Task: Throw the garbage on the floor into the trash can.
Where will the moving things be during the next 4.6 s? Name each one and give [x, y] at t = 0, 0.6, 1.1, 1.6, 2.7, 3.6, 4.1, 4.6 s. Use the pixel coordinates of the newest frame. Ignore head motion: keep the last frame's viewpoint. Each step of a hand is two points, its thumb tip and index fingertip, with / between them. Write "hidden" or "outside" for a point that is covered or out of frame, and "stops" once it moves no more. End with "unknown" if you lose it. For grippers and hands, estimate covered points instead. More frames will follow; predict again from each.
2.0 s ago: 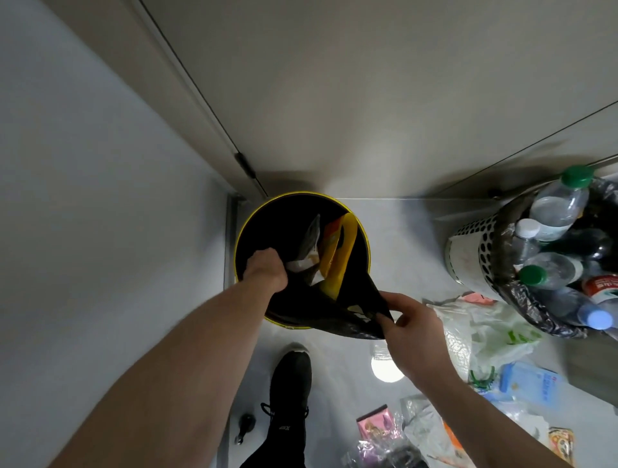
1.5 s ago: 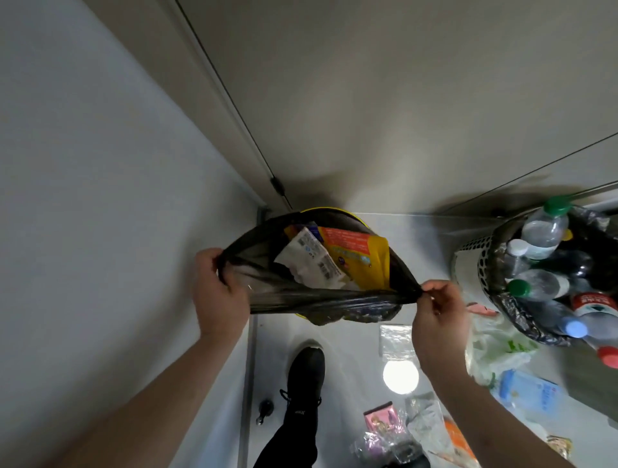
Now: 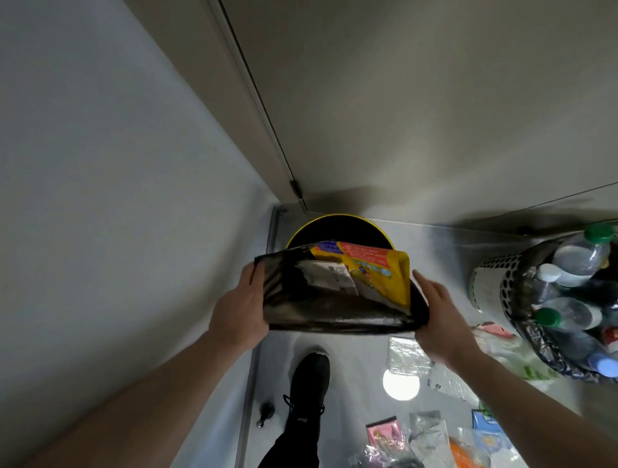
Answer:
black bin liner: [338, 290] [344, 294] [347, 288] [349, 289] [351, 255] [345, 267] [345, 282] [340, 294]
left hand: [263, 312]/[261, 261] [283, 280]/[277, 265] [292, 262]/[300, 249] [319, 251]/[328, 230] [289, 204]/[289, 217] [272, 296]/[269, 305] [272, 306]/[278, 315] [276, 319]/[276, 324]
right hand: [423, 326]/[416, 273] [415, 314]/[407, 294] [401, 288]/[400, 293] [412, 268]/[408, 267] [400, 215]/[403, 221] [411, 301]/[409, 298] [407, 326]/[405, 322] [388, 339]/[387, 329]

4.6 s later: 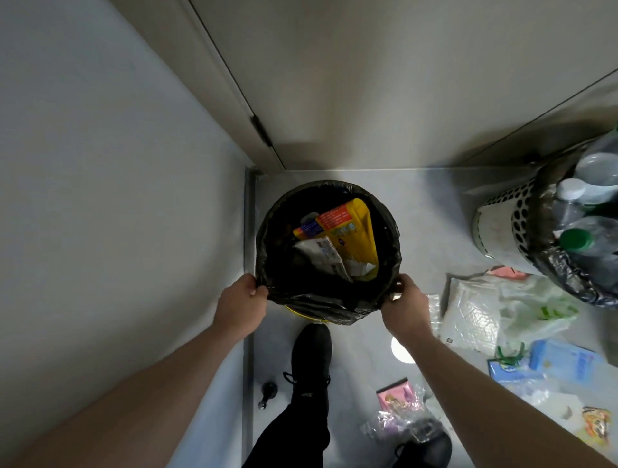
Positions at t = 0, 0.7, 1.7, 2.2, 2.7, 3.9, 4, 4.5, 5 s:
pink wrapper with clear plastic: [396, 401] [396, 401] [419, 412] [416, 399] [431, 330] [303, 248] stops
orange wrapper with whitish plastic: [460, 380] [460, 380] [514, 431] [503, 422] [540, 398] [334, 283] stops
white packaging sheets with yellow panda packet: [570, 415] [570, 415] [570, 415] [570, 415] [570, 415] [570, 415] [570, 415] [559, 416] [551, 411]
left hand: [258, 289]/[259, 295] [257, 297]/[253, 312] [415, 433]/[406, 389] [428, 394]/[418, 384] [445, 358]/[425, 357] [335, 337]/[317, 324] [358, 358]/[348, 347] [416, 443]/[403, 429] [412, 445]/[396, 427]
right hand: [389, 295]/[387, 284] [359, 318]/[357, 316] [483, 434]/[513, 386] [494, 408]/[503, 391] [525, 397]/[530, 404] [468, 367]/[476, 339] [493, 394]/[498, 364] [497, 433]/[507, 397] [502, 420]/[500, 387]

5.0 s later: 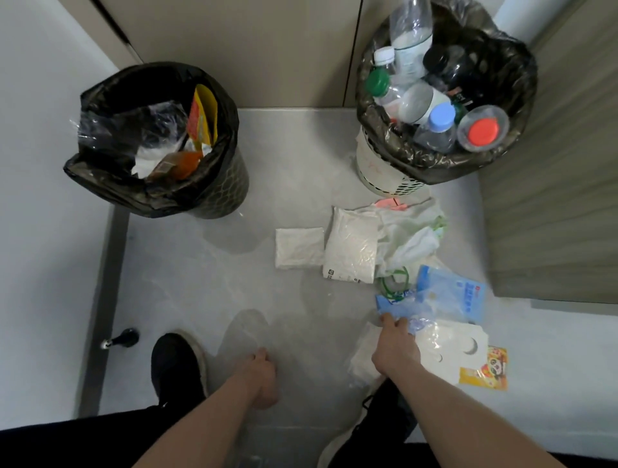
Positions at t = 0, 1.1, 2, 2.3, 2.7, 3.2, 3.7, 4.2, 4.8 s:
small purple wrapper: hidden [344, 277] [363, 262] hidden hidden hidden [79, 96] [142, 122] [195, 144]
white plastic mailer: [351, 245] [351, 245] [376, 262] [367, 265] [336, 218] [110, 201] [118, 96] [143, 137] hidden
white packaging sheets with yellow panda packet: [444, 352] [467, 352] [423, 345] [427, 347] [489, 306] [322, 192] [254, 120] [226, 113] [180, 127]
left hand: [277, 381]/[268, 369] [340, 276]/[332, 285] [371, 263]/[361, 240] [356, 267]/[353, 252] [307, 233]/[298, 197] outside [64, 90]/[30, 62] [102, 161]/[103, 144] [127, 187]/[137, 163]
right hand: [383, 352]/[385, 321] [441, 339]/[447, 331] [427, 352]/[441, 336] [438, 349]/[446, 335] [522, 325]/[545, 305] [330, 203]/[365, 183] [212, 91]/[242, 85] [166, 89]/[192, 95] [143, 145]/[167, 124]

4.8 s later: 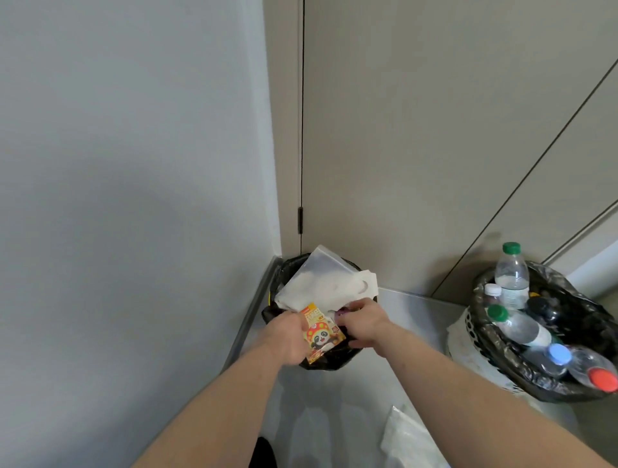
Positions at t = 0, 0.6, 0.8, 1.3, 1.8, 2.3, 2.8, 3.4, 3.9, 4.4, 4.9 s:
white plastic bag with green print: [478, 433] [478, 433] [478, 433] [478, 433] [478, 433] [478, 433] [478, 433] [478, 433] [444, 459] outside [445, 454]
left hand: [302, 341]/[306, 321] [315, 373]/[316, 339] [371, 436]/[369, 385] outside outside outside/[423, 414] outside/[432, 436] outside/[463, 447] outside outside [428, 467]/outside
right hand: [337, 320]/[349, 307] [426, 419]/[427, 378] outside/[520, 462] outside outside outside outside outside outside outside outside

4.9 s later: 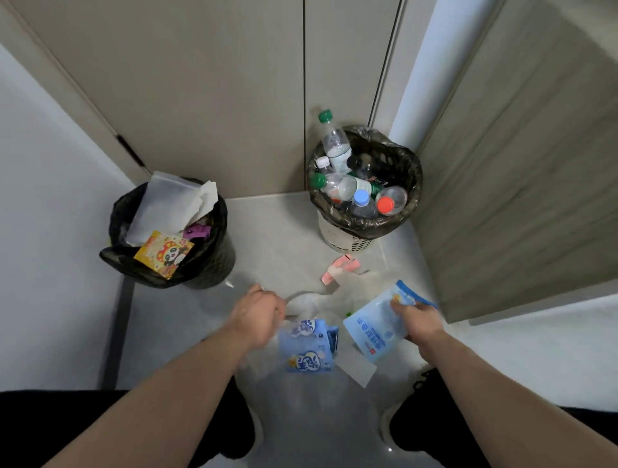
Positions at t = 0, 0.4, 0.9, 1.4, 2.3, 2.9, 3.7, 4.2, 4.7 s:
blue snack wrapper with clear plastic: [305, 345] [238, 247] [133, 188] [139, 212] hidden hidden hidden hidden hidden
light blue pouch: [386, 320] [337, 271] [278, 230] [262, 239] [155, 224] [167, 235] stops
left hand: [273, 318]/[282, 319] [198, 232]/[186, 245] [133, 219]/[117, 231] [143, 241]/[124, 223] [120, 273]/[119, 257] [134, 267]/[130, 253] [115, 299]/[117, 289] [195, 294]/[178, 301] [321, 358]/[315, 330]
right hand: [392, 301]/[391, 303] [338, 249]/[334, 248] [270, 201]/[265, 206] [259, 216]/[251, 218] [159, 248]/[161, 227] [171, 258]/[182, 245] [200, 276]/[193, 267] [318, 313]/[313, 294] [407, 359]/[401, 334]

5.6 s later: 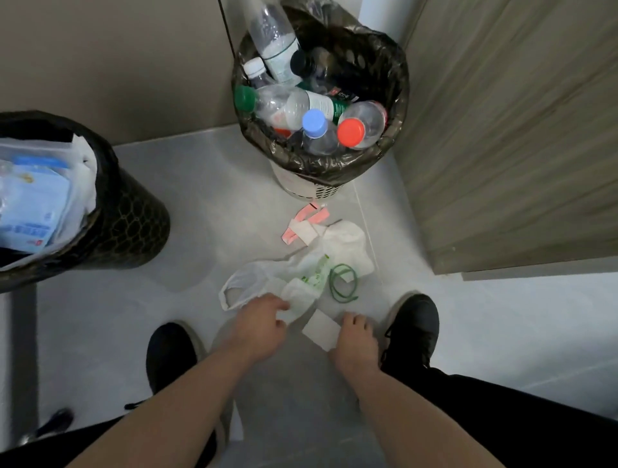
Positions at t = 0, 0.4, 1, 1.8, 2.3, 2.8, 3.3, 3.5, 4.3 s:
white plastic bag with green print: [278, 285] [268, 318] [269, 303] [380, 237] [361, 257] [334, 220] [175, 163] [111, 157] [101, 160]
small white card: [323, 330] [315, 342] [321, 334] [500, 410] [450, 401] [417, 342] [283, 270] [113, 251] [7, 199]
left hand: [281, 321]/[288, 302] [243, 344]/[251, 344] [221, 381]/[237, 373] [408, 272]/[437, 288] [373, 261]/[388, 272] [335, 236]/[359, 242] outside outside outside
right hand: [336, 348]/[347, 324] [313, 363]/[334, 336] [330, 338]/[336, 323] [507, 416]/[507, 416] [453, 425]/[455, 425] [408, 355]/[410, 351] [310, 266]/[318, 251] [181, 241]/[189, 206] [85, 210]/[90, 182]

